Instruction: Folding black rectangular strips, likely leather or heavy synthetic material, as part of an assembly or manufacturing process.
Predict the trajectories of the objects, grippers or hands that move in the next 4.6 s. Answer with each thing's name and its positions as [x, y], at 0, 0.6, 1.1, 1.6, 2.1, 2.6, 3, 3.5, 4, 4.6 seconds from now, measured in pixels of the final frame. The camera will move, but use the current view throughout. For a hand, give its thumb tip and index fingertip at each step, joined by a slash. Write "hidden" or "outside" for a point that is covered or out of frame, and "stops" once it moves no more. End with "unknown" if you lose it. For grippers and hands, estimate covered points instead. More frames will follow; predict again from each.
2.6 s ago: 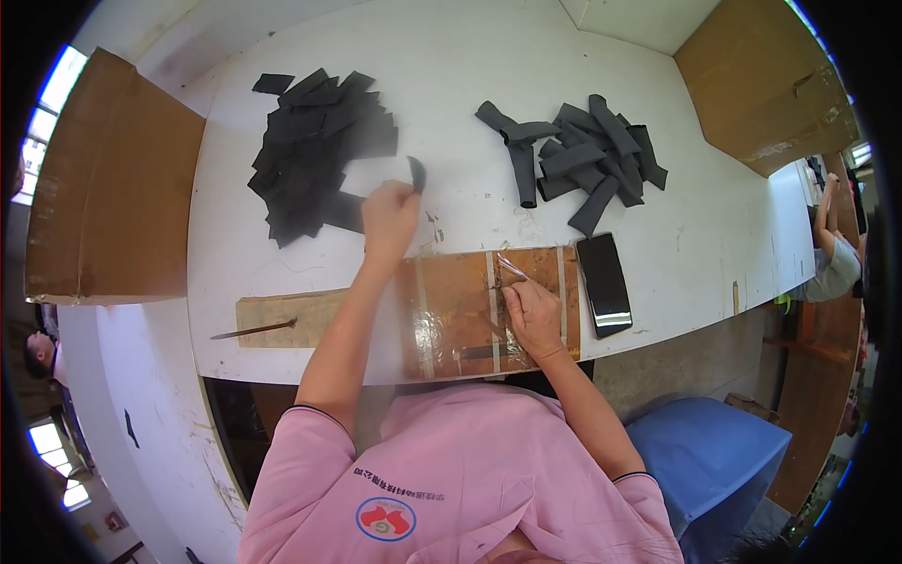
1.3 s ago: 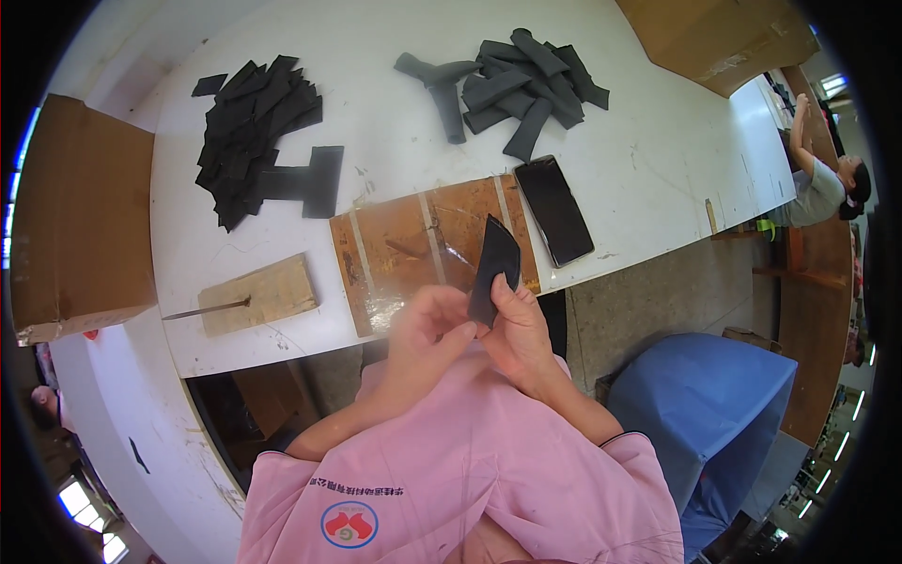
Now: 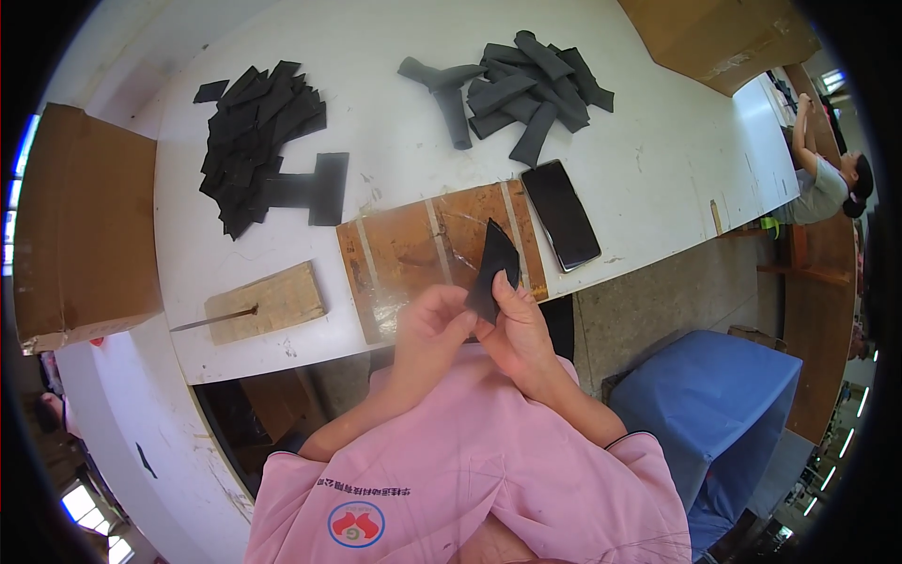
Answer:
black fabric strip: [495, 268] [474, 264] [448, 264] [462, 276] [481, 363] [446, 317] [426, 260] [436, 271] [419, 260] [442, 267]
left hand: [474, 312]/[473, 300] [445, 295]/[444, 292] [432, 296]/[434, 287] [436, 295]/[434, 279] [466, 384]/[491, 311] [419, 314]/[412, 292] [382, 259]/[408, 230] [423, 279]/[420, 249] [406, 273]/[408, 260] [451, 277]/[439, 254]
right hand: [507, 269]/[491, 282] [493, 287]/[495, 285] [457, 304]/[458, 293] [463, 301]/[464, 306] [476, 312]/[479, 325] [437, 303]/[450, 292] [430, 242]/[439, 261] [426, 243]/[434, 250] [423, 277]/[443, 264] [432, 280]/[427, 262]

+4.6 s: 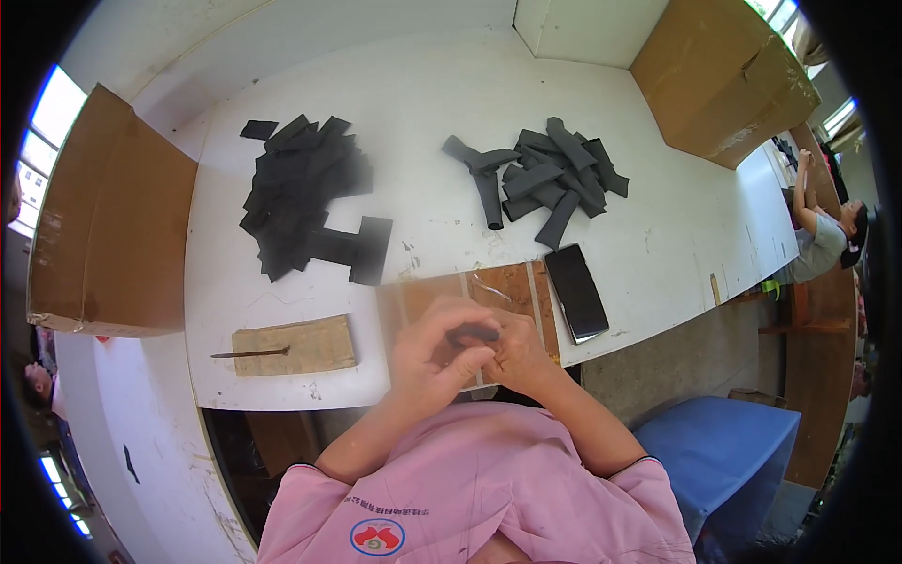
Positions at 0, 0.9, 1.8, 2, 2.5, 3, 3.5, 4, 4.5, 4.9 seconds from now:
black fabric strip: [474, 334] [585, 136] [575, 140] stops
black fabric strip: [371, 251] [375, 235] [487, 365] [501, 370] [520, 368] [518, 368] [517, 331] [479, 335] [492, 352] [479, 434]
left hand: [492, 344]/[483, 325] [370, 244]/[352, 231] [473, 391]/[474, 366] [489, 387]/[490, 369] [500, 373]/[504, 371] [496, 370]/[500, 370] [488, 368]/[489, 360] [481, 366]/[479, 351] [466, 370]/[466, 348] [460, 441]/[489, 400]
right hand: [466, 345]/[464, 329] [557, 201]/[535, 231] [473, 387]/[474, 361] [497, 375]/[496, 366] [530, 368]/[531, 363] [537, 367]/[539, 359] [499, 396]/[522, 356] [507, 366]/[512, 352] [493, 372]/[490, 384] [495, 388]/[489, 395]

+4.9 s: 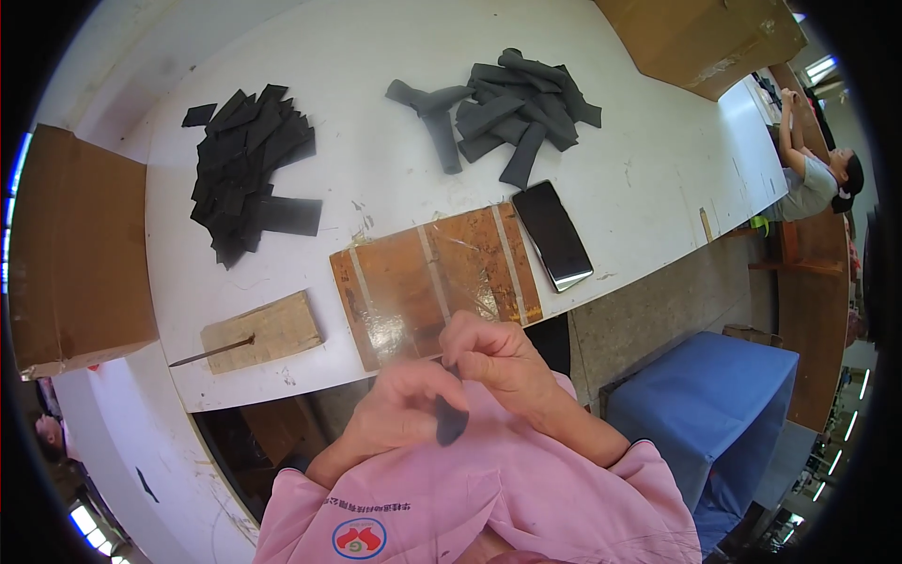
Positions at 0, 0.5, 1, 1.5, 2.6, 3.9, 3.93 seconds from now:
black fabric strip: [450, 416] [455, 364] [424, 297] [412, 298] [432, 296] [393, 300] [394, 300]
left hand: [427, 429]/[455, 379] [430, 350]/[424, 326] [383, 287]/[402, 256] [383, 291]/[386, 251] [438, 314]/[433, 292] [336, 311]/[350, 303] [321, 309]/[339, 304]
right hand: [462, 362]/[458, 368] [452, 346]/[456, 339] [431, 269]/[439, 290] [421, 267]/[425, 284] [435, 314]/[437, 297] [424, 313]/[444, 297] [421, 316]/[443, 299]

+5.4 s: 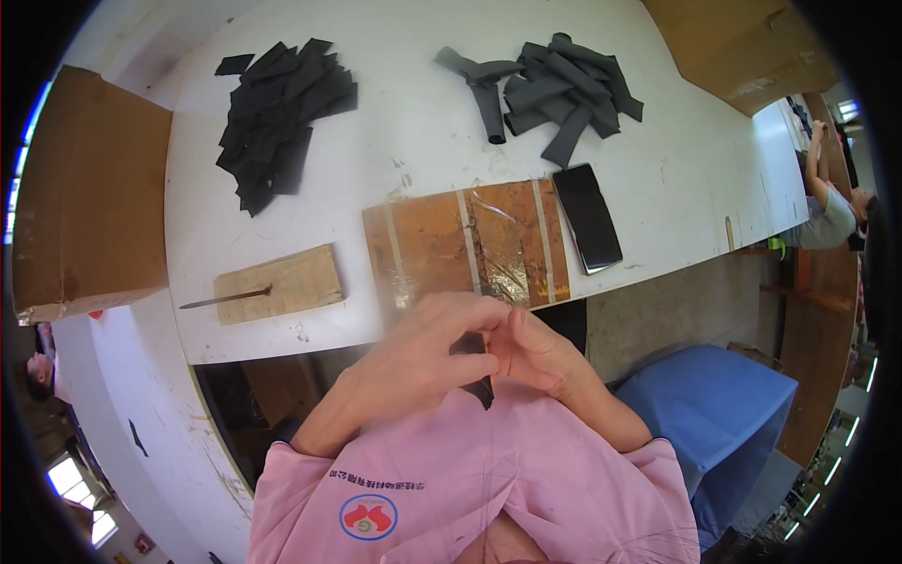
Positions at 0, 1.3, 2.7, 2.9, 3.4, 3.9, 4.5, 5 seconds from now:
black fabric strip: [475, 364] [509, 342] [465, 243] [466, 246] [459, 267] [471, 304] [451, 249] [460, 265]
left hand: [468, 368]/[505, 360] [486, 333]/[492, 320] [444, 277]/[441, 259] [431, 273]/[425, 260] [438, 278]/[441, 273] [455, 301]/[444, 280] [413, 242]/[442, 213] [438, 263]/[455, 231]
right hand: [503, 308]/[459, 325] [515, 334]/[523, 326] [470, 278]/[467, 284] [454, 285]/[455, 297] [480, 284]/[484, 284] [485, 301]/[487, 306] [465, 236]/[470, 252] [464, 239]/[467, 250]

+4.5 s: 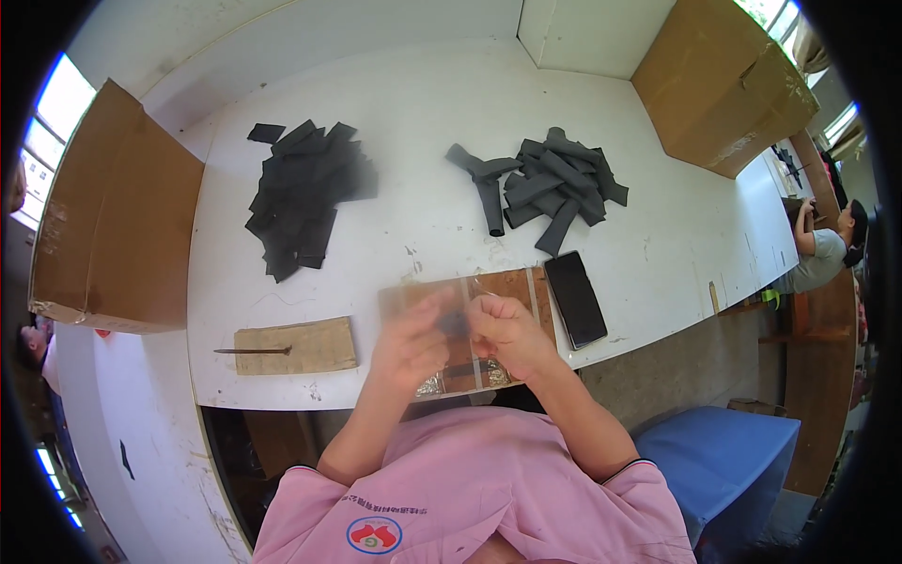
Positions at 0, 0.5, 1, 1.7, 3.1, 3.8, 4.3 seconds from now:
black fabric strip: [452, 324] [460, 339] [440, 334] [477, 330] [443, 326] [568, 170] [568, 210]
left hand: [421, 318]/[446, 295] [442, 335]/[456, 310] [434, 337]/[433, 327] [484, 335]/[485, 326] [417, 325]/[425, 312] [410, 261]/[409, 252] [357, 188]/[356, 187]
right hand: [464, 314]/[468, 328] [463, 317]/[466, 326] [458, 341]/[475, 329] [466, 337]/[467, 325] [465, 342]/[482, 332] [528, 220]/[508, 239] [488, 286]/[495, 285]

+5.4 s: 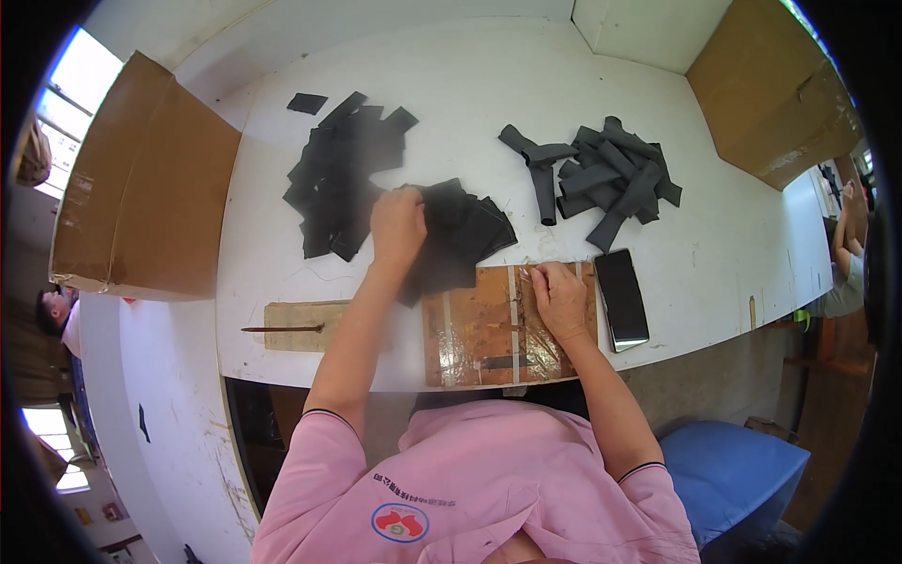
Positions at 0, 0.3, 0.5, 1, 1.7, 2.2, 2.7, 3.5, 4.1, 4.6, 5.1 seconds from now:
black fabric strip: hidden hidden [416, 201] [444, 363] [583, 357] [573, 351] [570, 350] [559, 352] [546, 352] [525, 338] [529, 339]
left hand: [423, 211]/[420, 202] [439, 210]/[436, 194] [440, 213]/[439, 209] [449, 325]/[447, 324] [549, 388]/[552, 372] [544, 374]/[545, 367] [537, 368]/[541, 370] [536, 382]/[536, 371] [525, 365]/[525, 361] [519, 355]/[520, 350] [497, 350]/[496, 333]
right hand: [537, 272]/[542, 274] [535, 270]/[541, 271] [533, 272]/[539, 272] [533, 326]/[528, 334] [580, 342]/[579, 355] [571, 336]/[569, 343] [568, 337]/[551, 336] [557, 337]/[542, 334] [535, 352]/[537, 345] [540, 356]/[540, 349] [528, 361]/[524, 372]

